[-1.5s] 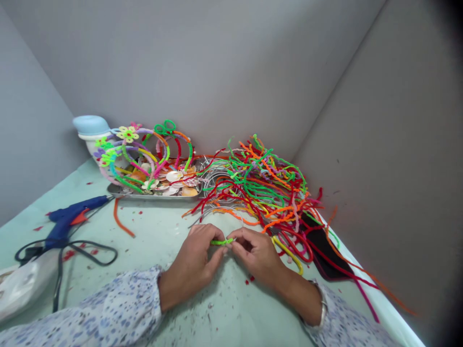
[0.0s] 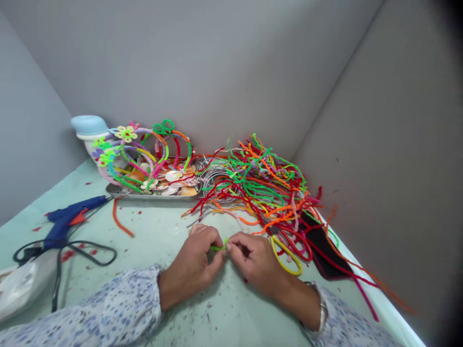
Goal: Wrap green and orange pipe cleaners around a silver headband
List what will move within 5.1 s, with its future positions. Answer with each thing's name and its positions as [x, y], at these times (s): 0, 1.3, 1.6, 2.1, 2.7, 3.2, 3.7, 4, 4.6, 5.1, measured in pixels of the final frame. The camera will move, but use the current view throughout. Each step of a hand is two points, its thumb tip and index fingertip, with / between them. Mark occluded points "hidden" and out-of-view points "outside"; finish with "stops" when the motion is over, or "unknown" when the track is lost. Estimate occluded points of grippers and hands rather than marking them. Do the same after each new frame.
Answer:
right hand: [231, 246]/[227, 251] [233, 247]/[228, 242] [232, 244]/[227, 240] [235, 244]/[225, 239] [233, 244]/[226, 240] [233, 244]/[227, 243] [231, 242]/[227, 249] [231, 242]/[225, 246] [231, 241]/[224, 249] [230, 241]/[226, 252]

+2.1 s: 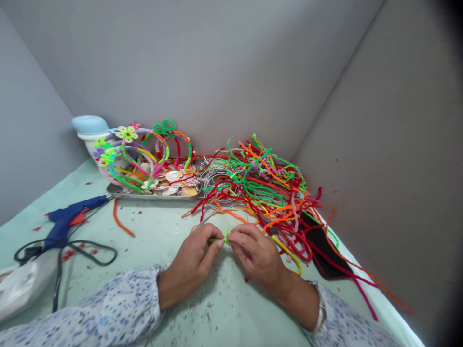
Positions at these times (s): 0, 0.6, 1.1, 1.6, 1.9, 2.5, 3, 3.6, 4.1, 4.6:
right hand: [235, 244]/[225, 239] [233, 244]/[226, 240] [233, 244]/[228, 243] [231, 242]/[227, 249] [231, 242]/[226, 246] [231, 241]/[225, 248] [231, 241]/[226, 252] [234, 238]/[227, 246] [232, 244]/[229, 236] [232, 242]/[229, 237]

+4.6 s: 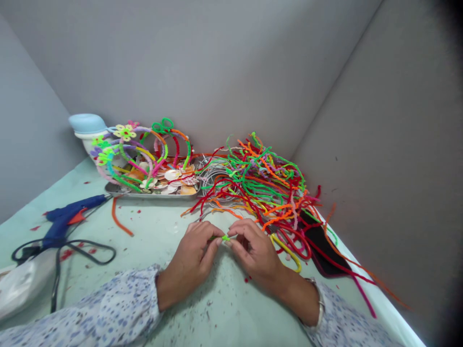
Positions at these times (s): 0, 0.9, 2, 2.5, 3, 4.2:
right hand: [231, 240]/[228, 235] [228, 243]/[228, 247] [236, 243]/[226, 238] [236, 242]/[223, 238] [235, 242]/[224, 239] [230, 243]/[225, 244]

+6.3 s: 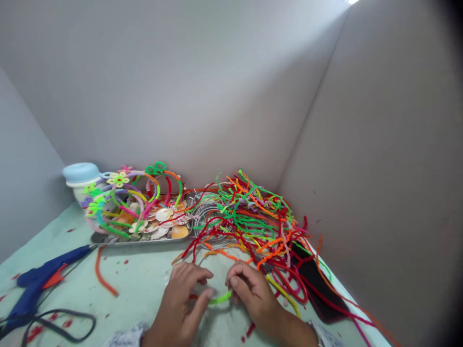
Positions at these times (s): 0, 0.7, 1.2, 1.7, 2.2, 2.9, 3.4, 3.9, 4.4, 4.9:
silver headband: [226, 287] [224, 277] [224, 281] [224, 288] [225, 283] [226, 287] [226, 286] [226, 275] [225, 274] [220, 265]
green pipe cleaner: [221, 299] [220, 284] [218, 288] [215, 293] [210, 289] [213, 292] [217, 291] [225, 291] [230, 293] [226, 282]
left hand: [210, 289]/[213, 280] [214, 286]/[216, 292] [217, 291]/[219, 293] [221, 299]/[222, 296] [215, 292]/[218, 286] [216, 294]/[220, 299] [217, 295]/[222, 296] [219, 298]/[227, 295] [217, 297]/[225, 285] [214, 289]/[221, 286]
right hand: [232, 278]/[228, 285] [232, 282]/[227, 281] [231, 285]/[229, 290] [228, 293]/[226, 296] [237, 279]/[233, 271] [228, 291]/[226, 283] [231, 288]/[230, 284] [242, 281]/[241, 281] [246, 270]/[244, 267] [250, 257]/[246, 244]

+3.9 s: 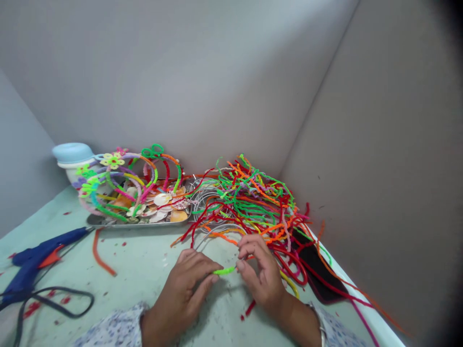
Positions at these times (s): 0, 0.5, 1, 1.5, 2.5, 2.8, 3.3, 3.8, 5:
silver headband: [226, 256] [224, 256] [219, 247] [218, 236] [217, 260] stops
green pipe cleaner: [224, 271] [229, 273] [225, 263] [213, 242] [232, 281] stops
orange pipe cleaner: [272, 240] [272, 240] [272, 240] [270, 241] [270, 237] [243, 237] [237, 263] [237, 265] [240, 274]
left hand: [218, 277]/[226, 276] [216, 277]/[224, 266] [213, 270]/[220, 266] [203, 256]/[207, 245] [227, 217]/[241, 215] [230, 243]/[239, 256] [228, 286]/[230, 298] [232, 292]/[232, 300] [234, 298]/[240, 317]
right hand: [241, 262]/[240, 262] [246, 251]/[244, 249] [250, 239]/[246, 227] [249, 264]/[244, 268] [373, 160]/[367, 167] [297, 173]/[293, 178] [265, 200]/[264, 203] [262, 204]/[259, 206] [272, 201]/[271, 203]

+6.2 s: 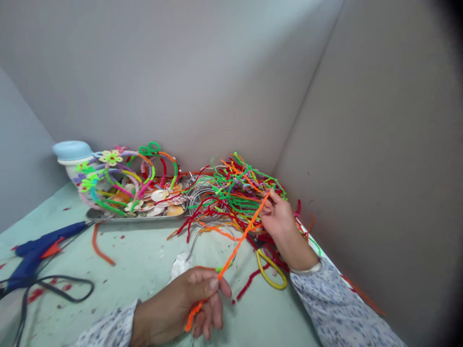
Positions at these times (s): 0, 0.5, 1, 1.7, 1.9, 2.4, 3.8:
orange pipe cleaner: [232, 255] [216, 225] [215, 221] [268, 211] [252, 225] [248, 224] [256, 217]
left hand: [224, 277]/[229, 296] [213, 254]/[219, 263] [216, 257]/[221, 266] [211, 254]/[210, 260] [211, 253]/[211, 262] [210, 251]/[209, 263] [206, 253]/[206, 262]
right hand: [270, 184]/[269, 192] [215, 223]/[218, 234] [206, 243]/[214, 251] [224, 232]/[223, 239] [205, 251]/[211, 255] [211, 241]/[215, 249] [215, 236]/[221, 250]

